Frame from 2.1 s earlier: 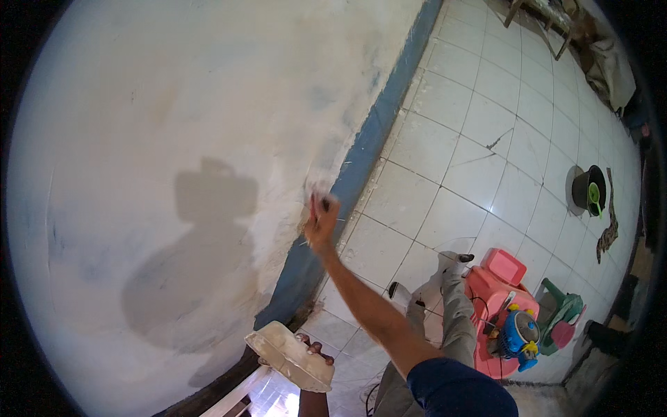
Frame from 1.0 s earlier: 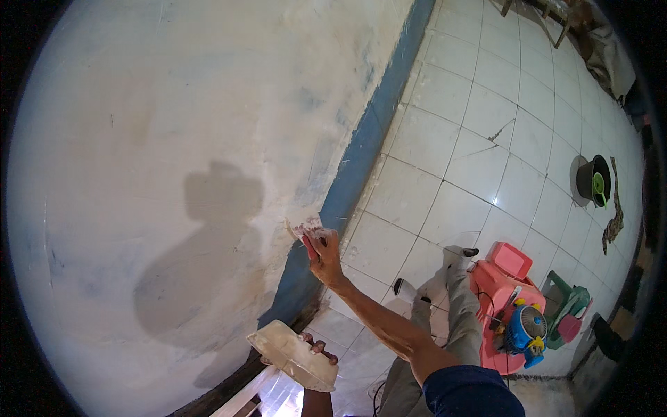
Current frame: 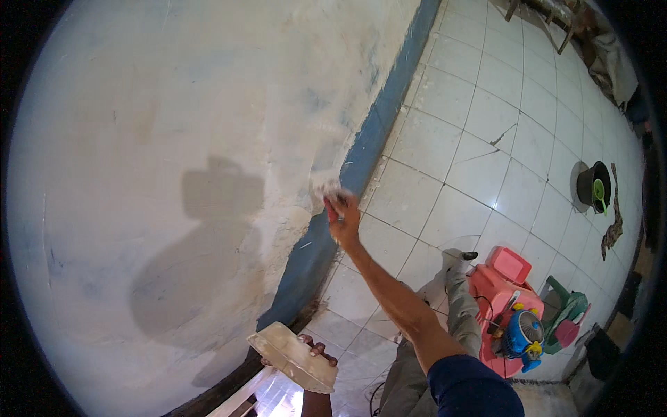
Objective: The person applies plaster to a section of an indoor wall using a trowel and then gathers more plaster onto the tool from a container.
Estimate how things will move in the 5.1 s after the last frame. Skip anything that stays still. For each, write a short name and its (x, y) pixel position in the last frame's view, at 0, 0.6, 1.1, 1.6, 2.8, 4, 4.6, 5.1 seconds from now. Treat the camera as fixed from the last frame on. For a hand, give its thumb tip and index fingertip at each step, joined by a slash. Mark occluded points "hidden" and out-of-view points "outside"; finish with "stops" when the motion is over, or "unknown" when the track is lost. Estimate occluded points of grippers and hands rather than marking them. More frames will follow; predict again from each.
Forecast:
red plaster scraper: (329, 195) (347, 145) (324, 218) (315, 113) (319, 150) (312, 105) (369, 138) (334, 150)
left hand: (280, 359)/(295, 338) (277, 361)/(291, 341) (278, 362)/(290, 343) (276, 364)/(292, 345) (277, 361)/(294, 344) (274, 368)/(290, 348) (279, 365)/(296, 348) (292, 356)/(310, 337)
right hand: (333, 202)/(329, 194) (354, 156)/(349, 141) (335, 230)/(326, 220) (317, 148)/(314, 128) (324, 167)/(320, 149) (331, 132)/(320, 107) (370, 146)/(367, 132) (337, 166)/(335, 150)

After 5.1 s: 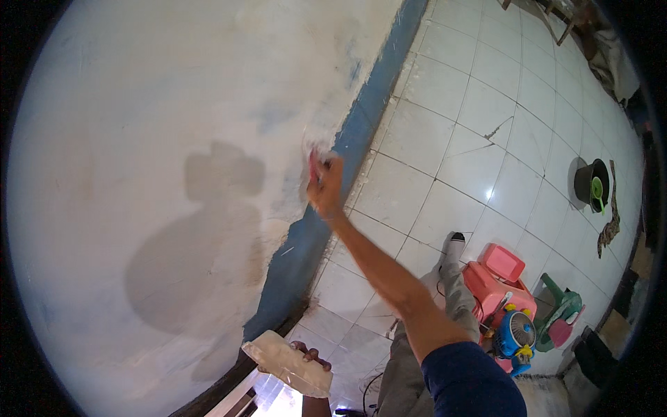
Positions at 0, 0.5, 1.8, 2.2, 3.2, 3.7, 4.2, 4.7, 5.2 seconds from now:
red plaster scraper: (316, 152) (334, 114) (315, 194) (309, 195) (315, 211) (302, 237) (289, 243) (303, 211) (334, 167)
left hand: (277, 364)/(293, 347) (275, 356)/(291, 336) (270, 366)/(288, 349) (261, 364)/(281, 348) (263, 365)/(274, 351) (264, 365)/(277, 347) (258, 366)/(276, 348) (259, 363)/(280, 344) (265, 359)/(287, 340)
right hand: (320, 170)/(316, 153) (345, 140)/(338, 118) (320, 204)/(312, 189) (304, 210)/(305, 197) (316, 223)/(312, 208) (307, 255)/(303, 242) (291, 257)/(287, 247) (304, 221)/(302, 207) (330, 185)/(329, 169)

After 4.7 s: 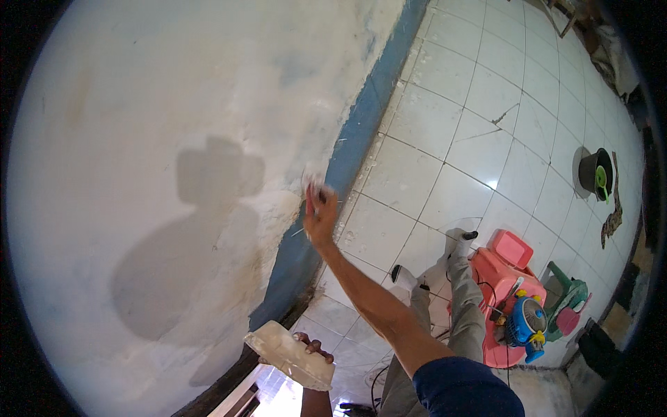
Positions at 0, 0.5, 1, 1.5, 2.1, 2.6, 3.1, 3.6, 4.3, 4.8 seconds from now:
white plastic plaster tub: (290, 357) (295, 354) (314, 317) (429, 169) (523, 84) (553, 54) hidden hidden hidden hidden
red plaster scraper: (313, 190) (346, 142) (410, 190) (520, 96) hidden hidden hidden hidden hidden hidden
left hand: (268, 359)/(291, 337) (274, 355)/(299, 332) (271, 324)/(315, 285) (375, 176)/(402, 140) (491, 95)/(479, 69) (512, 51)/(501, 32) unknown
right hand: (314, 200)/(312, 185) (341, 160)/(341, 142) (422, 197)/(420, 199) (539, 124)/(526, 88) unknown

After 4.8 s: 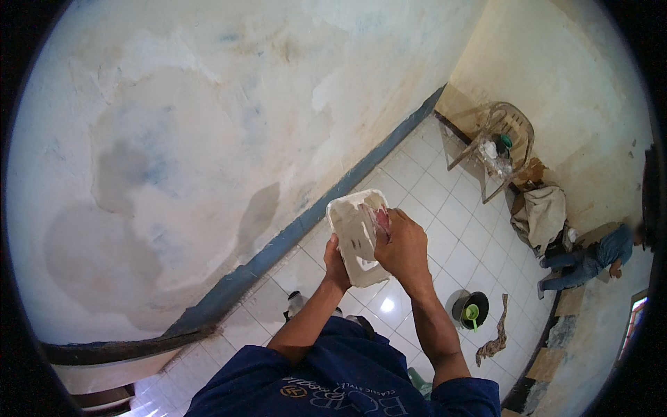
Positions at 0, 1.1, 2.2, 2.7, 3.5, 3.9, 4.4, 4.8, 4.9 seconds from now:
red plaster scraper: (377, 221) (385, 214) (376, 227) (374, 227) (372, 222) (385, 212) (356, 228) (361, 221) (367, 219)
left hand: (332, 232)/(356, 218) (326, 225)/(357, 211) (338, 231)/(363, 215) (337, 235)/(363, 215) (336, 232)/(362, 213) (332, 232)/(359, 211) (329, 231)/(354, 211) (319, 232)/(350, 210) (318, 232)/(350, 210)
right hand: (380, 230)/(384, 225) (387, 219)/(387, 214) (381, 231)/(386, 228) (383, 235)/(383, 231) (380, 233)/(384, 229) (387, 223)/(394, 221) (365, 239)/(368, 233) (366, 235)/(372, 232) (370, 230)/(378, 226)

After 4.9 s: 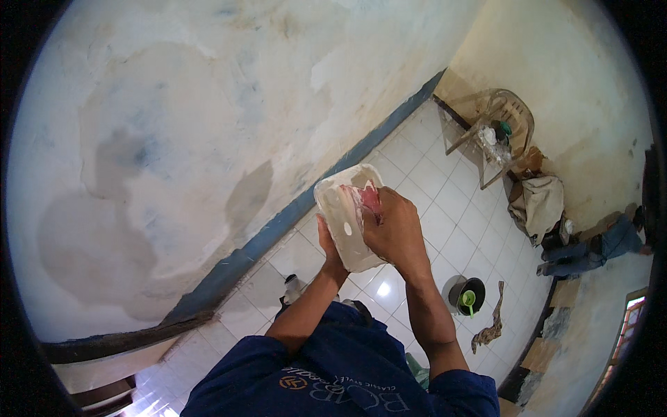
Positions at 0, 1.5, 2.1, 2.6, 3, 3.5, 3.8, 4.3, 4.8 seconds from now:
red plaster scraper: (365, 201) (375, 199) (357, 205) (359, 213) (367, 216) (353, 214) (355, 212) (359, 209) (348, 215)
right hand: (369, 213)/(377, 209) (379, 207)/(381, 203) (360, 216)/(367, 212) (362, 221)/(364, 216) (372, 225)/(378, 221) (358, 222)/(363, 217) (360, 217)/(364, 213) (362, 217)/(368, 214) (352, 225)/(360, 221)

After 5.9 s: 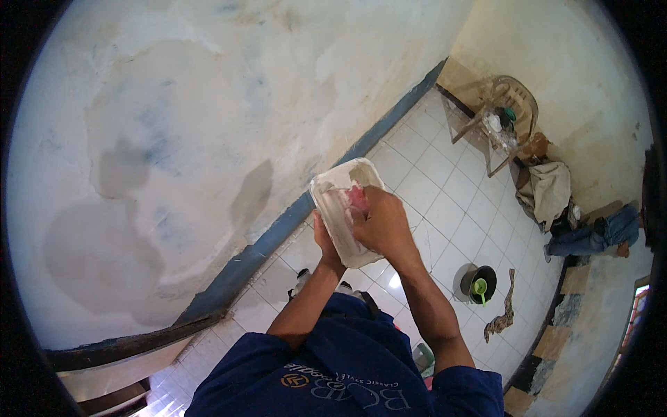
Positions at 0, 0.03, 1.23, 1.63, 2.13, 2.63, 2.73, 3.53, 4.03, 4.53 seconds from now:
white plastic plaster tub: (349, 213) (350, 213) (345, 207) (344, 209) (339, 210) (338, 210) (336, 210) (332, 207) stops
red plaster scraper: (352, 201) (356, 199) (338, 201) (348, 197) (349, 195) (346, 195) (341, 199) (332, 197) stops
left hand: (310, 212)/(339, 189) (310, 213)/(339, 190) (309, 208)/(340, 187) (303, 209)/(336, 187) (299, 210)/(330, 187) (297, 210)/(329, 189) (296, 209)/(328, 188) (292, 209)/(324, 187) unknown
right hand: (357, 212)/(364, 206) (359, 210)/(365, 204) (348, 208)/(355, 207) (357, 205)/(364, 201) (354, 205)/(360, 200) (349, 206)/(355, 201) (348, 207)/(354, 201) (341, 208)/(348, 202) (339, 206)/(345, 201) (335, 204)/(342, 198)

